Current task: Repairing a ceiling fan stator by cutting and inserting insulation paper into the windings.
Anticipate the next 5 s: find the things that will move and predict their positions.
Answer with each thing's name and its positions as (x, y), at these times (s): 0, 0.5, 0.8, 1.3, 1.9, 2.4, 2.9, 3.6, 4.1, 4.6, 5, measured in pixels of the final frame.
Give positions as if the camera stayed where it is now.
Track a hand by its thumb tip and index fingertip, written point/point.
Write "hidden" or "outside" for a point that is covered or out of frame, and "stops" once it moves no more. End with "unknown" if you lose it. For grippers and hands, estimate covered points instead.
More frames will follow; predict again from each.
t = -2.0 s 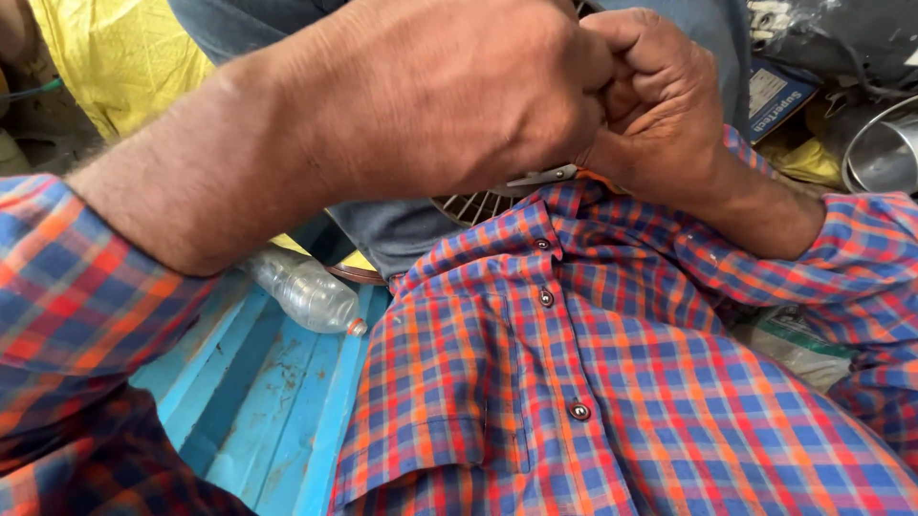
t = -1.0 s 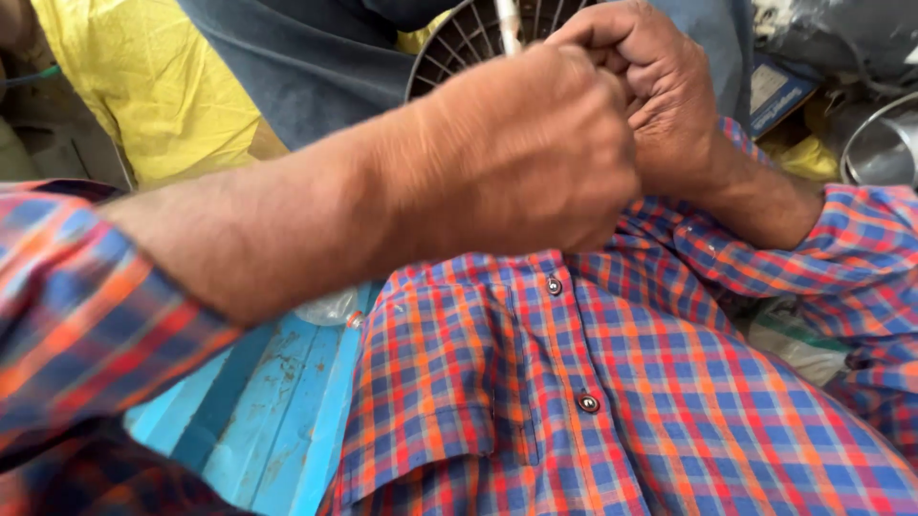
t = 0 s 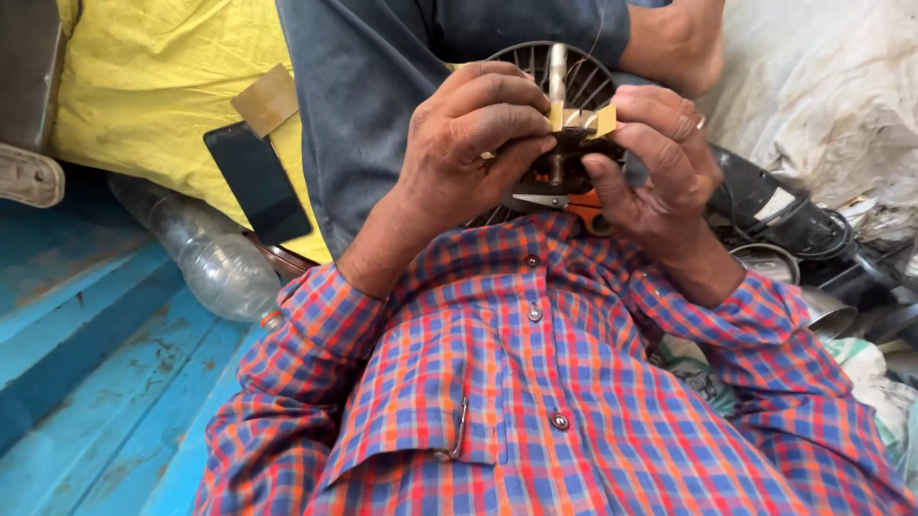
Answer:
fan stator with metal shaft: (559, 123) (564, 100) (571, 129) (553, 130) (560, 122) (578, 131) stops
left hand: (554, 137)/(544, 118) (560, 120)/(558, 106) (593, 137)/(594, 122) (519, 119)/(527, 72) (543, 133)/(532, 120) (607, 50)/(570, 46) (615, 50)/(609, 36) (649, 63)/(650, 46) (643, 37)/(636, 19) (682, 44)/(664, 26) (597, 148)/(583, 152)
right hand: (587, 147)/(619, 118) (600, 132)/(614, 111) (616, 149)/(628, 124) (703, 116)/(656, 76) (586, 94)/(564, 97) outside (636, 239)/(617, 224) (612, 267)/(606, 249) (655, 218)/(647, 208) (635, 119)/(629, 103) (620, 51)/(614, 42)

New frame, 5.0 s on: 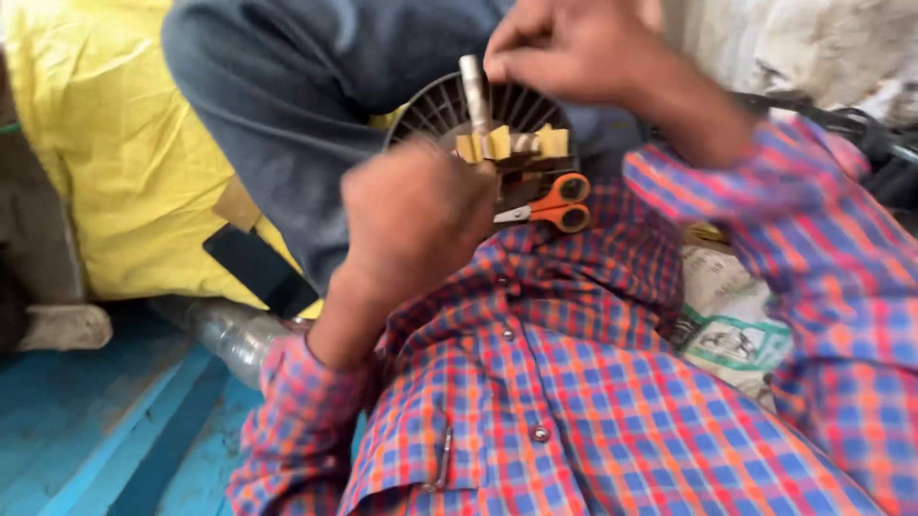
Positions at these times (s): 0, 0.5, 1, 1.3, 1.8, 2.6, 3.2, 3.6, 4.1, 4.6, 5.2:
fan stator with metal shaft: (499, 149) (499, 149) (499, 149) (499, 149) (499, 149) (505, 161) (522, 163) (524, 162) (512, 145) (542, 134) (551, 133)
orange-handled scissors: (545, 209) (545, 209) (545, 209) (545, 209) (545, 209) (541, 249) (538, 280) (533, 267) (563, 221) (572, 210) (570, 209)
thin copper wire: hidden hidden hidden (502, 84) (495, 99) (448, 98) (413, 98) stops
left hand: (490, 183)/(477, 193) (495, 221)/(499, 200) (488, 64)/(477, 50) (517, 127)/(482, 126) (503, 219)/(496, 213) (455, 195)/(477, 160) (478, 193)/(479, 174) (475, 184)/(477, 166) (469, 180)/(475, 160) (488, 181)/(491, 167) (506, 180)/(508, 165)
right hand: (500, 72)/(493, 66) (538, 168)/(529, 163) (550, 299)/(541, 278) (530, 32)/(523, 36) (503, 63)/(494, 55) (547, 243)/(515, 218) (540, 327)/(496, 270) (539, 321)/(487, 270) (561, 265)/(542, 201) (553, 255)/(543, 193) (542, 249)/(547, 195)

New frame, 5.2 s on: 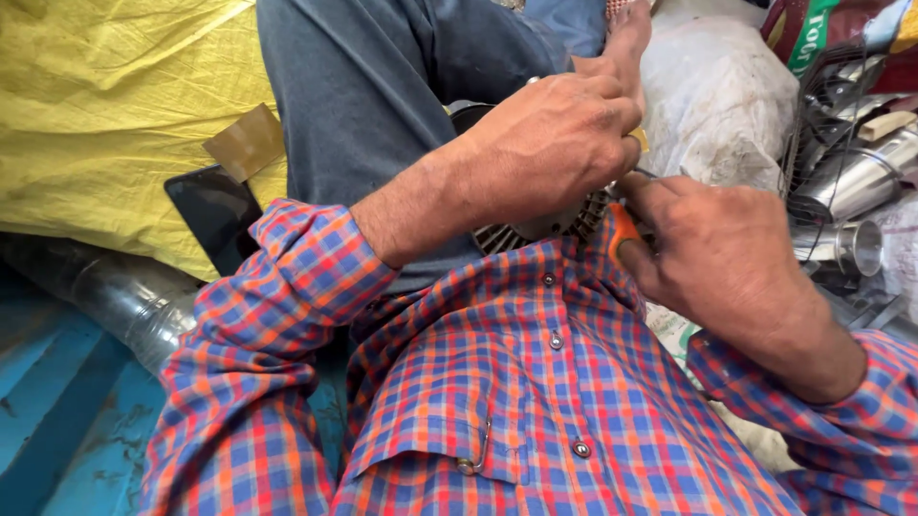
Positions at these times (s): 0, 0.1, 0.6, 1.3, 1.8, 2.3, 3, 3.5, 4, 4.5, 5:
fan stator with metal shaft: (628, 149) (631, 149) (586, 183) (552, 158) (555, 154) (566, 155) (555, 159) (563, 157) (573, 159) (568, 144) (561, 156)
orange-handled scissors: (620, 222) (624, 227) (642, 206) (557, 257) (548, 243) (552, 238) (557, 272) (544, 240) (542, 234) (563, 260) (543, 254)
left hand: (608, 169)/(610, 157) (610, 172)/(612, 160) (603, 164)/(612, 157) (498, 205)/(519, 168) (501, 204)/(507, 179) (510, 190)/(518, 180) (419, 154)/(427, 130) (496, 182)/(508, 167) (502, 181)/(507, 183) (462, 180)/(459, 153) (489, 206)/(497, 175)
right hand: (618, 242)/(636, 195) (626, 246)/(640, 204) (654, 217)/(664, 204) (567, 285)/(517, 243) (548, 267)/(497, 226) (537, 254)/(502, 233) (555, 298)/(508, 257) (543, 259)/(502, 223) (526, 266)/(499, 225) (569, 287)/(530, 252) (549, 276)/(514, 249)

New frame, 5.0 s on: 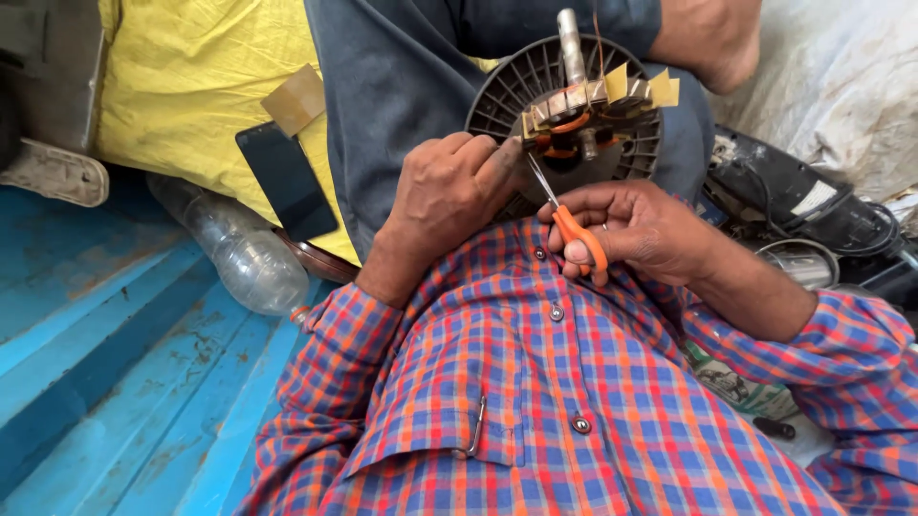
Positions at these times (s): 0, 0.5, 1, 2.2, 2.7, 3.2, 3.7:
fan stator with metal shaft: (585, 112) (583, 108) (582, 108) (563, 112) (563, 112) (563, 112) (613, 90)
orange-handled scissors: (565, 222) (563, 218) (530, 202) (573, 198) (565, 206) (559, 203) (625, 207)
left hand: (514, 170)/(520, 136) (509, 149)/(511, 138) (508, 163)/(510, 142) (141, 70)/(138, 50) outside (54, 65)/(62, 62) (601, 137)/(636, 5)
right hand: (576, 248)/(546, 218) (576, 246)/(545, 210) (531, 226)/(510, 194) (615, 217)/(599, 191) (619, 228)/(605, 218) (609, 228)/(592, 215) (652, 179)/(669, 150)

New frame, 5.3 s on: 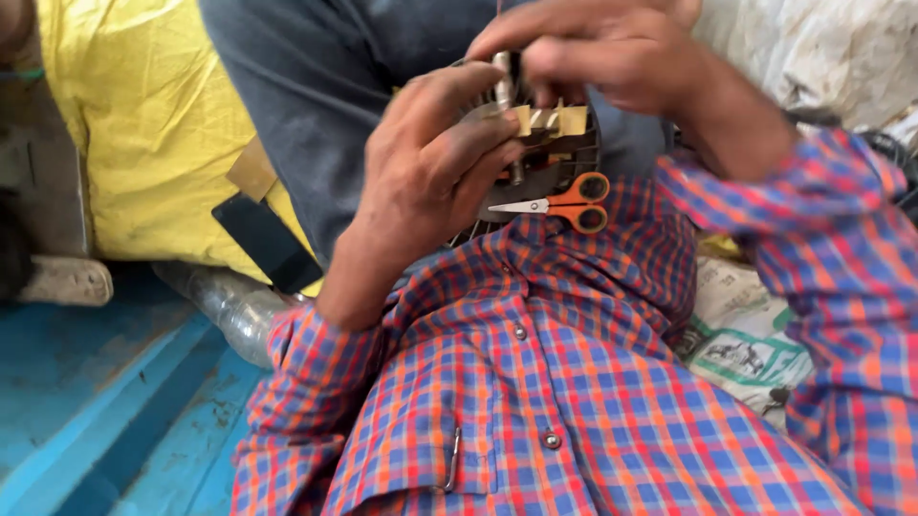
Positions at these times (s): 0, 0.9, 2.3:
fan stator with metal shaft: (525, 129) (503, 156) (503, 156)
left hand: (519, 144)/(509, 116) (492, 169)/(478, 161) (528, 101)/(524, 82)
right hand: (543, 34)/(503, 31) (556, 77)/(551, 76) (591, 206)/(573, 198)

